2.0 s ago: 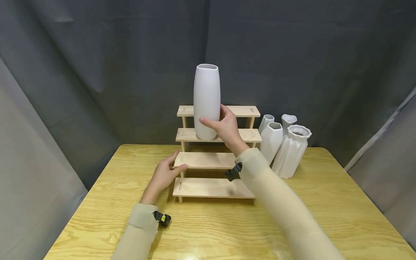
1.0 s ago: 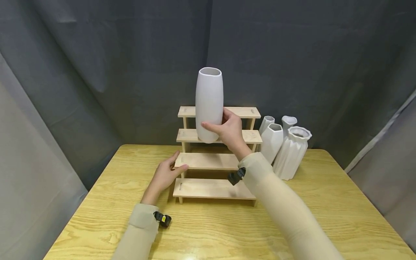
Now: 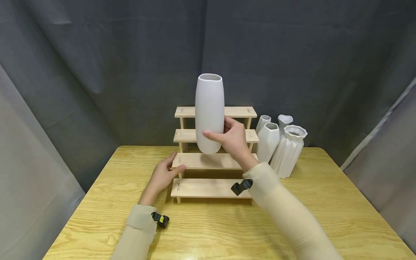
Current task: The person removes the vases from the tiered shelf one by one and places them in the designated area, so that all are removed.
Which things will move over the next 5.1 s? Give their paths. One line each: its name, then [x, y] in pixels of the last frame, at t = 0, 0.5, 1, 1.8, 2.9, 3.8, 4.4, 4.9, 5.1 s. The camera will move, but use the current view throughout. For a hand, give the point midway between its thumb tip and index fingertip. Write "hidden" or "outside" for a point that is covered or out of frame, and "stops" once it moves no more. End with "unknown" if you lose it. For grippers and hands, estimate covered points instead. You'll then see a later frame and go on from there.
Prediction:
tall smooth white vase: [210, 113] [211, 119] [212, 125] [216, 137] [224, 156] [241, 164] [258, 164] [275, 163] [279, 163]
right hand: [215, 124] [216, 130] [218, 136] [221, 149] [229, 167] [245, 176] [261, 176] [275, 174] [279, 173]

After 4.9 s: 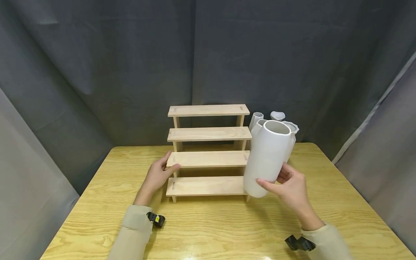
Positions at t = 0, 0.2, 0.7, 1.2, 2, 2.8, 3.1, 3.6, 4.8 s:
tall smooth white vase: [267, 159] [271, 159] [277, 157] [277, 155] [270, 156] stops
right hand: [268, 170] [271, 169] [276, 166] [276, 164] [272, 163] [270, 164] [270, 163] [270, 162] [277, 163]

